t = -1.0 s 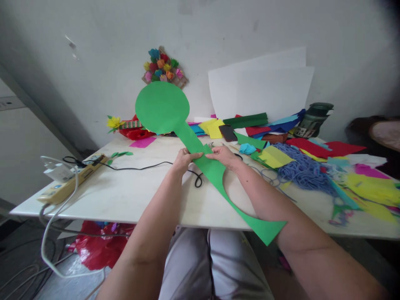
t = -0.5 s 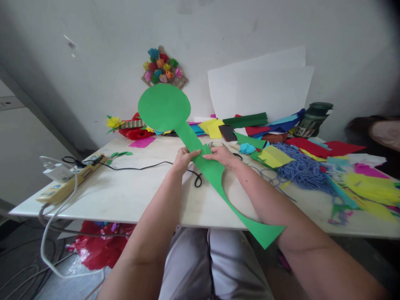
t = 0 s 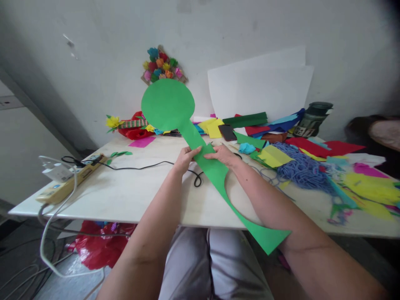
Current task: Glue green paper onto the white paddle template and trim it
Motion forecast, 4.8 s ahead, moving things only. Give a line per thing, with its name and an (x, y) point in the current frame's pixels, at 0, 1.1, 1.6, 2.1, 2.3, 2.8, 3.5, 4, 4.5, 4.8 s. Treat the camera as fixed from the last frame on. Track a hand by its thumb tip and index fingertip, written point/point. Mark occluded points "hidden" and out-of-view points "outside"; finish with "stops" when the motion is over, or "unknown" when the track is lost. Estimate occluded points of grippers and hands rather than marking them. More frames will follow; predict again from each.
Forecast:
white paddle template backed with green paper: (186, 130) (169, 129) (157, 143) (161, 141) (165, 132) (154, 140) (153, 144) (152, 146) (154, 146) (155, 144)
black-handled scissors: (238, 156) (238, 156) (238, 156) (238, 156) (238, 156) (238, 156) (228, 153) (230, 149) (229, 152) (221, 152)
left hand: (201, 148)/(203, 150) (189, 142)/(191, 134) (177, 138)/(179, 139) (186, 138)/(186, 142) (189, 139)/(186, 140) (185, 140)/(183, 138) (182, 142)/(181, 141) (180, 140)/(179, 139) (180, 139)/(180, 137) (181, 137)/(180, 135)
right hand: (203, 157)/(205, 155) (208, 150)/(204, 143) (217, 143)/(214, 137) (211, 141)/(215, 141) (213, 139)/(216, 135) (217, 147)/(217, 146) (232, 155)/(231, 151) (234, 154)/(233, 151) (223, 154)/(226, 158) (217, 150)/(216, 157)

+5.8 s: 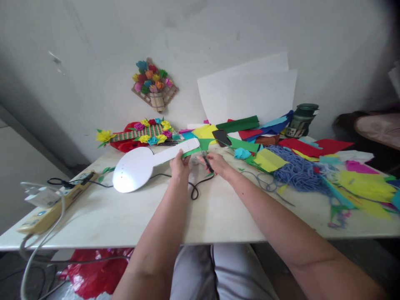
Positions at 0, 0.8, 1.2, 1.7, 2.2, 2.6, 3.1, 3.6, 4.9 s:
right hand: (198, 158)/(203, 163) (202, 149)/(201, 158) (199, 152)/(202, 158) (197, 154)/(203, 159) (197, 155)/(203, 160) (197, 156)/(203, 159) (198, 157)/(203, 160) (200, 155)/(204, 159) (200, 159)/(206, 151)

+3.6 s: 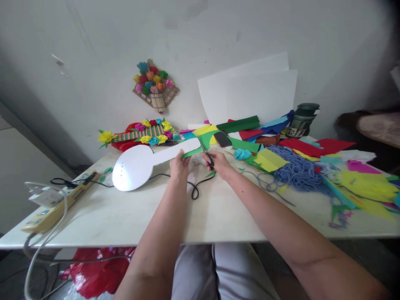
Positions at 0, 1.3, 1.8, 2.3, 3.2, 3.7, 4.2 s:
white paddle template backed with green paper: (155, 159) (154, 157) (157, 153) (159, 151) stops
right hand: (200, 155)/(205, 159) (200, 159)/(206, 151) (206, 152)/(207, 157) (207, 150)/(208, 158) (207, 154)/(209, 161) stops

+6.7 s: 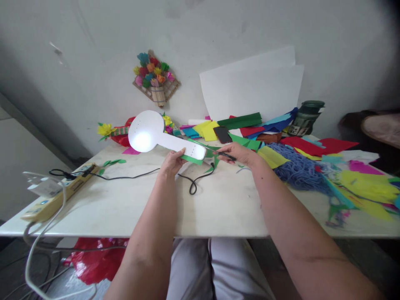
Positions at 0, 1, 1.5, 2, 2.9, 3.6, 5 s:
white paddle template backed with green paper: (164, 139) (167, 139) (170, 138) (172, 138) (176, 138) stops
left hand: (185, 149)/(185, 146) (187, 151)/(187, 148) (189, 151)/(191, 150) (190, 151)/(192, 150) (194, 154)/(195, 153) stops
right hand: (218, 157)/(212, 156) (217, 160)/(211, 156) (217, 160)/(212, 156) (216, 159)/(211, 156) (212, 160)/(209, 159) (210, 160)/(206, 156) (208, 159)/(206, 158)

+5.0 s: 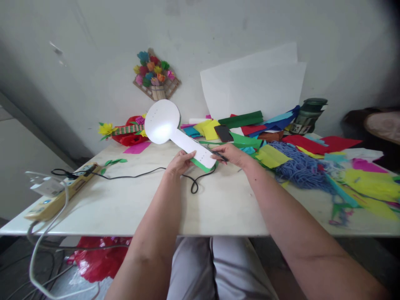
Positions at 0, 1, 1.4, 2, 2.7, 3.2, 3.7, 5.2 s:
white paddle template backed with green paper: (178, 137) (172, 136) (164, 136) (168, 137) (177, 133) (174, 136) (168, 136) (169, 139)
black-handled scissors: (216, 153) (220, 148) (218, 147) (216, 147) (211, 146) (215, 143) (219, 143) (219, 164)
left hand: (196, 153)/(197, 150) (192, 150)/(192, 148) (190, 151)/(190, 148) (190, 148)/(190, 148) (191, 146)/(190, 147) (184, 143)/(185, 145) (181, 142)/(181, 144) (178, 146)/(177, 148)
right hand: (210, 157)/(207, 157) (215, 149)/(212, 151) (214, 154)/(210, 145) (212, 151)/(210, 141) (206, 153)/(206, 142) (209, 150)/(210, 138) (213, 146)/(214, 141) (216, 170)/(215, 168)

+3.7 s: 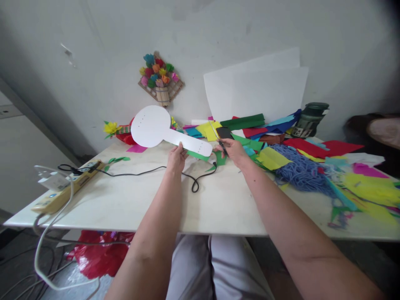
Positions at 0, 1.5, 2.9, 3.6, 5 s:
black-handled scissors: (221, 144) (220, 164) stops
right hand: (215, 147)/(215, 141) (216, 170)/(215, 168) (214, 169)/(213, 168) stops

